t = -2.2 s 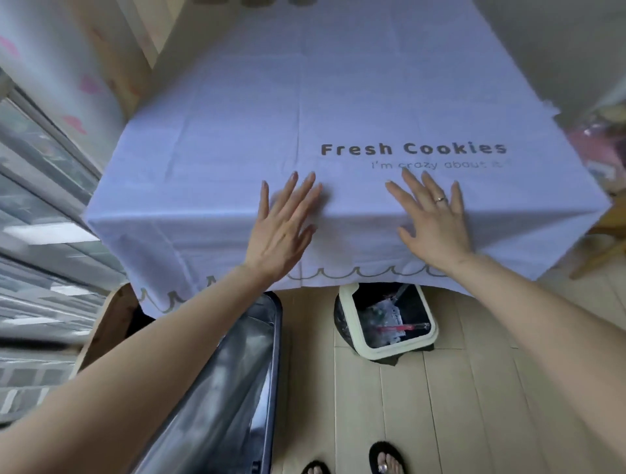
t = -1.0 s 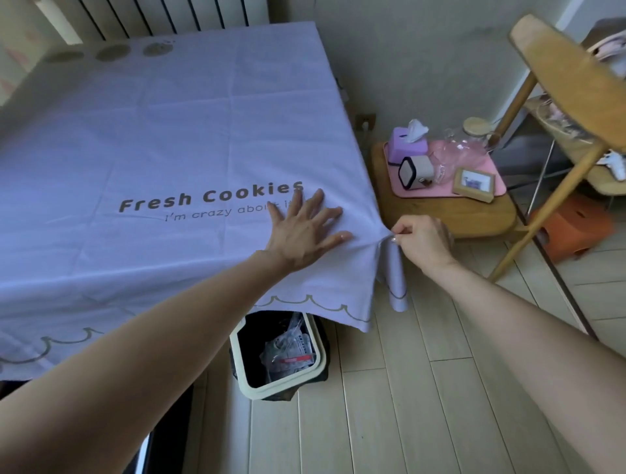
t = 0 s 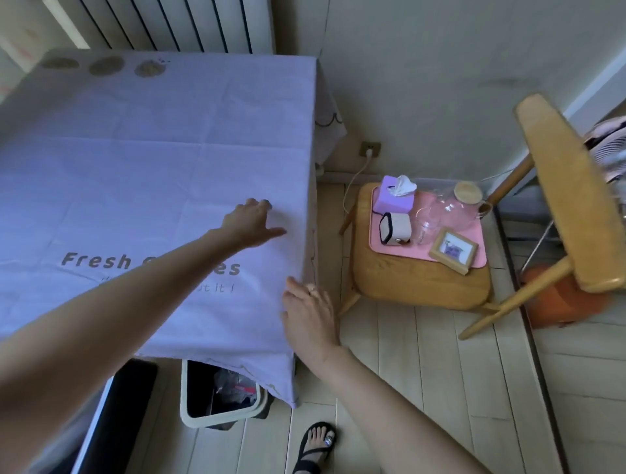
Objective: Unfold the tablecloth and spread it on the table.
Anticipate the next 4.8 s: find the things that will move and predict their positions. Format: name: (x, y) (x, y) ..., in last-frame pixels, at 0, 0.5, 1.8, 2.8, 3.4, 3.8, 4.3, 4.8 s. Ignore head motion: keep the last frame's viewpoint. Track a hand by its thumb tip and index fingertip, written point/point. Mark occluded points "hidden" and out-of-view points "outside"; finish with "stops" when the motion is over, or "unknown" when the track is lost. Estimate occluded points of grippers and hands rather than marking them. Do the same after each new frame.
lavender Fresh Cookies tablecloth: (161, 186) (181, 164) (160, 148) (181, 100) (188, 91) (189, 83) (193, 77) (174, 118)
left hand: (286, 231)/(267, 205) (290, 225)/(263, 174) (284, 187)/(256, 148) (286, 74)/(258, 53) (287, 73)/(262, 52) (286, 74)/(259, 55) (288, 65)/(258, 54) (277, 90)/(250, 98)
right hand: (281, 326)/(289, 312) (310, 198)/(299, 186) (288, 160)/(285, 149) (296, 67)/(296, 68) (299, 65)/(296, 66) (292, 57)/(286, 50) (300, 43)/(309, 68) (274, 105)/(260, 89)

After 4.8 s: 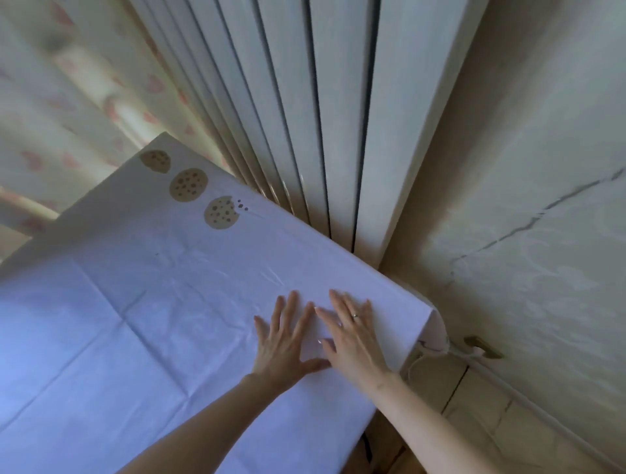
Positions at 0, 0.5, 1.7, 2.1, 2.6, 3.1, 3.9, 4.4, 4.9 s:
lavender Fresh Cookies tablecloth: (171, 352) (129, 382) (102, 413) (120, 365) (164, 284) (162, 237) (161, 248) (128, 281) (159, 346)
left hand: (329, 361)/(304, 317) outside/(177, 415) outside (148, 308)/(137, 282) (185, 208)/(157, 178) (169, 187)/(157, 178) (173, 196)/(165, 202) (149, 279)/(147, 280) (99, 468)/(89, 436)
right hand: (325, 354)/(322, 315) outside/(231, 418) outside/(160, 467) (217, 279)/(226, 254) (204, 194)/(202, 170) (189, 194)/(195, 181) (189, 230)/(189, 208) (162, 272)/(170, 256) (101, 453)/(94, 399)

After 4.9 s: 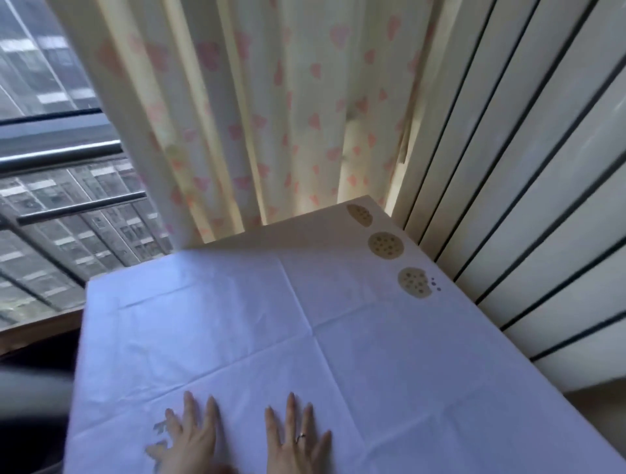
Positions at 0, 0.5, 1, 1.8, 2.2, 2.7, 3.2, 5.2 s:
lavender Fresh Cookies tablecloth: (298, 371) (294, 403) (272, 427) (259, 473) outside outside outside (324, 463)
left hand: (210, 467)/(208, 425) outside/(195, 432) outside outside outside outside outside outside
right hand: (256, 457)/(273, 397) outside/(255, 431) outside outside outside outside outside (544, 464)/(544, 461)

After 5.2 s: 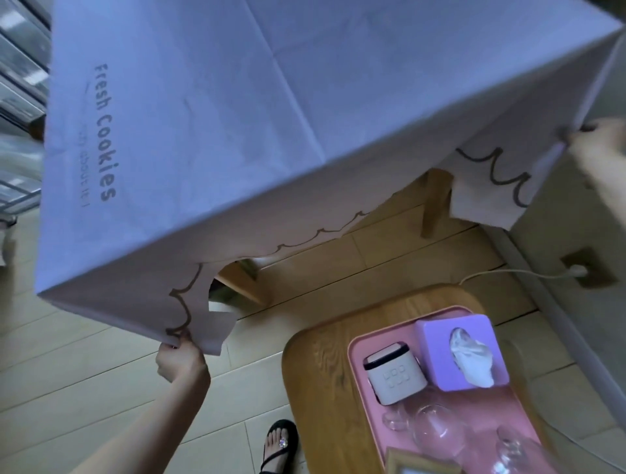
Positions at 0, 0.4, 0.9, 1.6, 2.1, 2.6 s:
lavender Fresh Cookies tablecloth: (264, 98) (265, 103) (234, 36) (164, 26) (143, 26) (131, 14)
left hand: (182, 330)/(186, 341) (223, 356)/(219, 368) (230, 291)/(242, 280) (97, 262)/(98, 215) (66, 235)/(95, 189) (49, 206)/(88, 182)
right hand: (523, 151)/(526, 154) (534, 185)/(560, 173) (367, 246)/(383, 214) (76, 255)/(97, 212) (63, 270)/(99, 223) (62, 248)/(108, 215)

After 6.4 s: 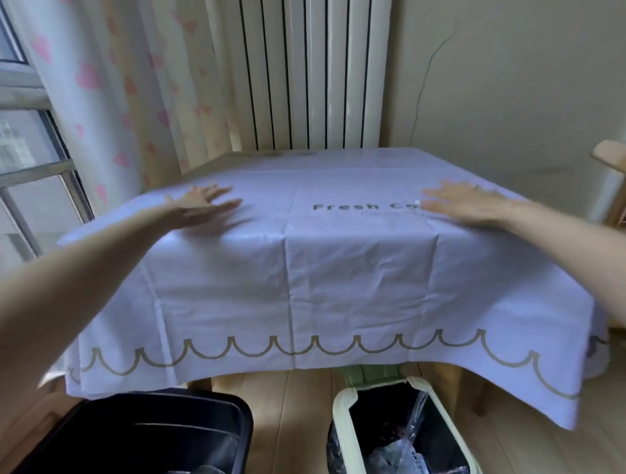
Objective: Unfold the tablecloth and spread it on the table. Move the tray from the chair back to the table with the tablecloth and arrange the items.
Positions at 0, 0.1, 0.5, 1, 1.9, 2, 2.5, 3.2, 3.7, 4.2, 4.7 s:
lavender Fresh Cookies tablecloth: hidden (326, 187) (332, 154) (286, 280) stops
pink tray with tea set and small items: (611, 279) (611, 279) (611, 279) (611, 279) (611, 279) (611, 279) (611, 279) (611, 279) (611, 279) (611, 279) (551, 269)

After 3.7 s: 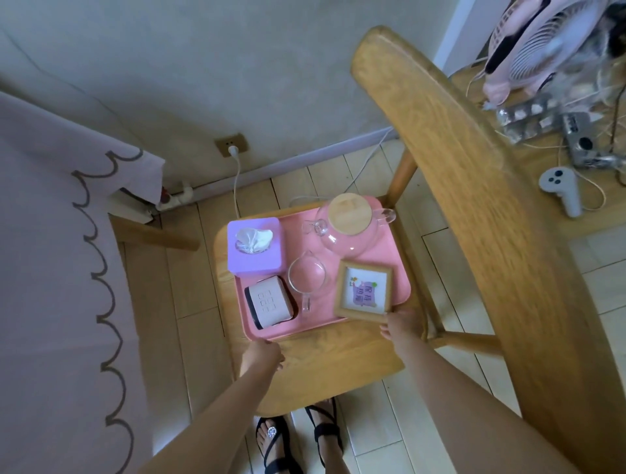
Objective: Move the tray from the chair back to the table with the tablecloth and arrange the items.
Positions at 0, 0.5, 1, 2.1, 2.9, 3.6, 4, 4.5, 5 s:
pink tray with tea set and small items: (320, 267) (320, 267) (316, 269) (260, 276) (44, 253) outside outside outside outside
left hand: (268, 352)/(277, 354) (231, 318)/(223, 312) (240, 288)/(232, 291) (147, 288)/(146, 294) outside outside outside outside outside
right hand: (387, 318)/(383, 315) (404, 280)/(413, 271) (396, 260)/(398, 258) (377, 260)/(381, 266) (289, 162)/(304, 199) outside outside outside outside

